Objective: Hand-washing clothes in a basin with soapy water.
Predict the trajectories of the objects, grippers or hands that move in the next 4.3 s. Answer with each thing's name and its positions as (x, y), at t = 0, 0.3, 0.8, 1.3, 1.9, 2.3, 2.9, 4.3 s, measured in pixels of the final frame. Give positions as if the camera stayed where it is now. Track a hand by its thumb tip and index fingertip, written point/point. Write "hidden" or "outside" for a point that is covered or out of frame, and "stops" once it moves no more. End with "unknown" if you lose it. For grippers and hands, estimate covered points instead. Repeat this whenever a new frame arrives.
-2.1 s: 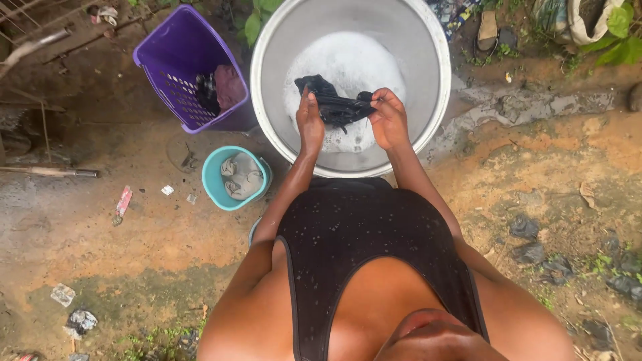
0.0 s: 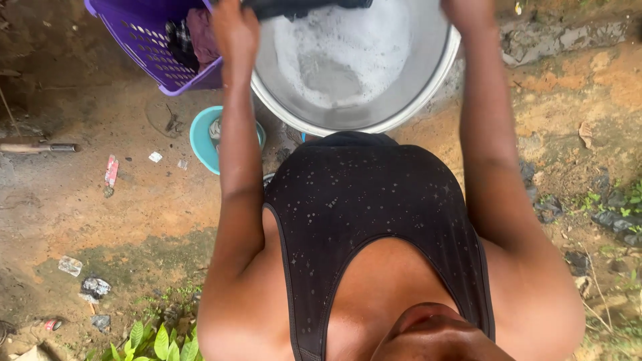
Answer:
small black garment: (306, 6) (340, 68) (341, 45) (331, 51) (357, 63) (357, 53) (342, 75) (338, 36)
left hand: (250, 12)/(251, 5) (294, 110)/(296, 107) (333, 82)/(339, 80) (328, 36)/(347, 40) (341, 28)/(354, 31) (346, 29)/(360, 28) (341, 18)/(354, 19) (299, 31)/(291, 26)
right hand: (429, 21)/(416, 13) (394, 100)/(387, 96) (347, 80)/(346, 79) (310, 66)/(323, 76) (341, 17)/(340, 24) (341, 36)/(351, 41) (334, 24)/(345, 8) (387, 20)/(393, 16)

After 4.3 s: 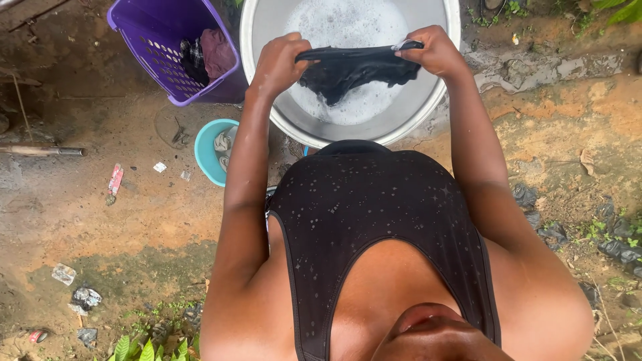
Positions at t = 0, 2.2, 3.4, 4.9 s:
small black garment: (351, 69) (332, 63) (320, 91) (353, 149)
left hand: (317, 62)/(310, 58) (286, 66)/(285, 55) (260, 107)/(262, 97) (350, 108)/(356, 107)
right hand: (396, 58)/(401, 55) (427, 65)/(427, 57) unknown

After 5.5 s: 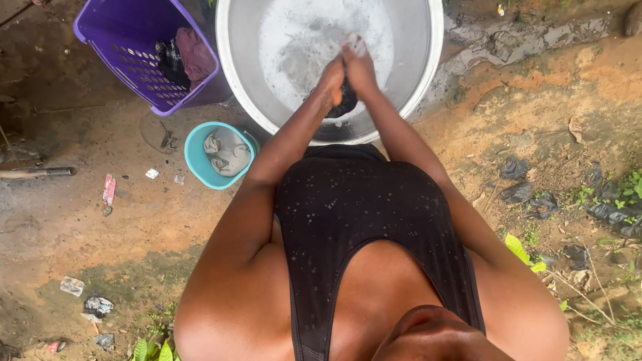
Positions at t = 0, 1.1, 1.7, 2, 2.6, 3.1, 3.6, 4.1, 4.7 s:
small black garment: (345, 98) (347, 67) (346, 63) (337, 60) (353, 77) (334, 57) (351, 84) (340, 49) (341, 46)
left hand: (344, 51)/(357, 55) (341, 42)/(349, 57) (342, 37)/(355, 46) (329, 41)/(352, 55) (343, 37)/(351, 51) (327, 20)/(344, 33) (345, 42)/(351, 50) (338, 37)/(348, 42) (325, 36)/(335, 46)
right hand: (342, 44)/(350, 39) (353, 37)/(346, 42) (340, 25)/(353, 12) (340, 24)/(344, 31) (338, 24)/(331, 20) (333, 43)/(344, 29) (358, 8)/(353, 24) (329, 39)/(342, 60) (339, 43)/(337, 58)

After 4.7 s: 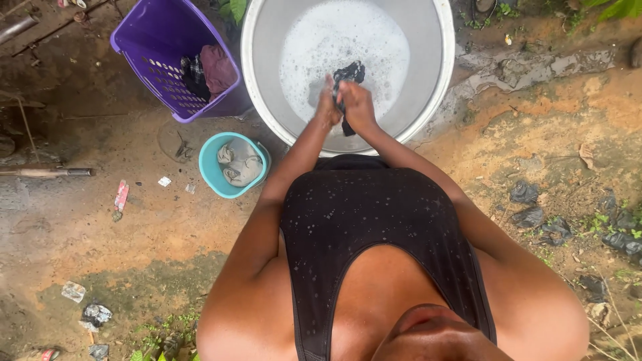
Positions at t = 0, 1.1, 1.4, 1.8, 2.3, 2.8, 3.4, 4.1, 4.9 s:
small black garment: (347, 86) (357, 74) (360, 54) (343, 49) (363, 80) (359, 94) (356, 107) (351, 98) (355, 100)
left hand: (332, 76)/(341, 85) (342, 72)/(340, 69) (347, 44)/(351, 44) (319, 30)/(317, 18) (377, 111)/(353, 66) (368, 106)/(378, 98) (372, 109)/(378, 108) (363, 123)/(363, 115) (337, 112)/(344, 97)
right hand: (345, 84)/(342, 98) (356, 86)/(365, 78) (357, 83)/(370, 62) (347, 90)/(350, 69) (360, 90)/(359, 73) (387, 69)/(372, 63) (347, 85)/(345, 72) (358, 102)/(359, 82) (354, 121)/(354, 107)

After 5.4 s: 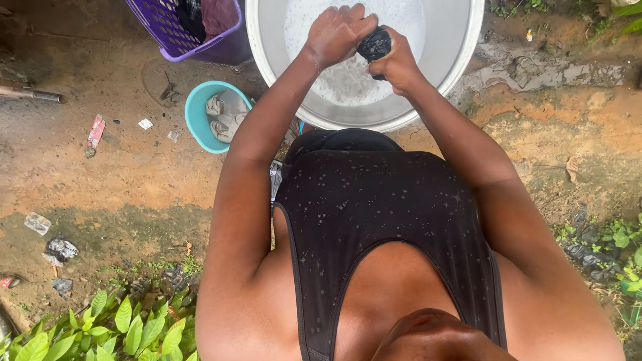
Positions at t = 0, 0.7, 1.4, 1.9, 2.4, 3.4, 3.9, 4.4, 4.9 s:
small black garment: (374, 45) (347, 144) (270, 198) (241, 211) stops
pink and red garment: (219, 15) (219, 15) (219, 15) (219, 15) (219, 15) (219, 15) (219, 15) (219, 15) (162, 35)
left hand: (363, 33)/(369, 21) (344, 157)/(343, 158) (275, 215)/(263, 218) (274, 161)/(273, 155) (263, 144)/(261, 138) (166, 63)/(162, 54) (182, 63)/(163, 53) (197, 59)/(189, 46) (214, 98)/(216, 95)
right hand: (367, 69)/(368, 42) (344, 129)/(336, 125) (315, 158)/(308, 160) (328, 137)/(323, 138) (335, 131)/(335, 129) (272, 84)/(281, 85) (275, 80)/(283, 90) (277, 71)/(287, 80) (277, 79)/(288, 87)

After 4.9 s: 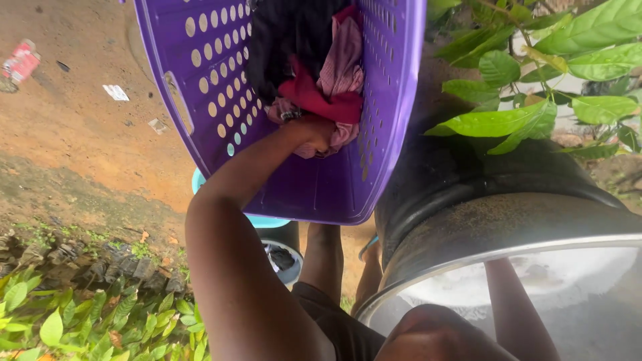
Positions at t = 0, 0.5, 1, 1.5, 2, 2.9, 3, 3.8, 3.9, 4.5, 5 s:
long black garment: (286, 40) (286, 40) (281, 34) (273, 117) (293, 59) (290, 16) (286, 25) (234, 153) (224, 219) outside outside
pink and red garment: (326, 100) (321, 80) (325, 95) (319, 280) (331, 132) outside stops
left hand: (322, 145)/(325, 134) (298, 77)/(296, 50) (319, 103)/(316, 94) (244, 291)/(244, 274) (328, 113)/(333, 108) (281, 26)/outside (284, 31)/(273, 5) (269, 246)/(262, 232) (276, 321)/(270, 302) outside (354, 281)/(415, 239)
right hand: (443, 211)/(446, 217) (454, 205)/(458, 209) (447, 208)/(453, 210) (415, 217)/(424, 214) (470, 226)/(478, 220) (458, 219)/(469, 209) (449, 218)/(461, 208) (427, 172)/(439, 155) (427, 178)/(444, 155) outside outside

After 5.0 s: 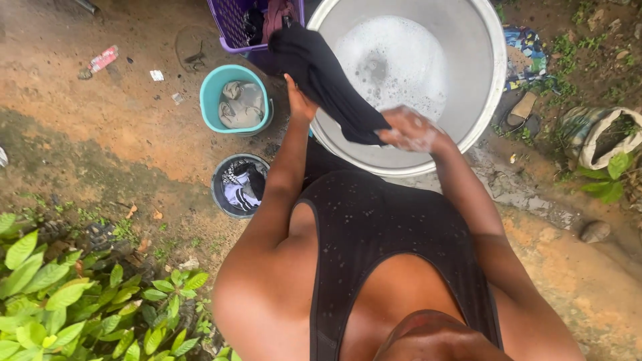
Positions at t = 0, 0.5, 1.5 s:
long black garment: (326, 82) (345, 9) (353, 40)
left hand: (287, 71)/(312, 66) outside (364, 24)/(343, 32)
right hand: (377, 133)/(381, 129) (366, 118)/(377, 110) (353, 67)/(355, 67)

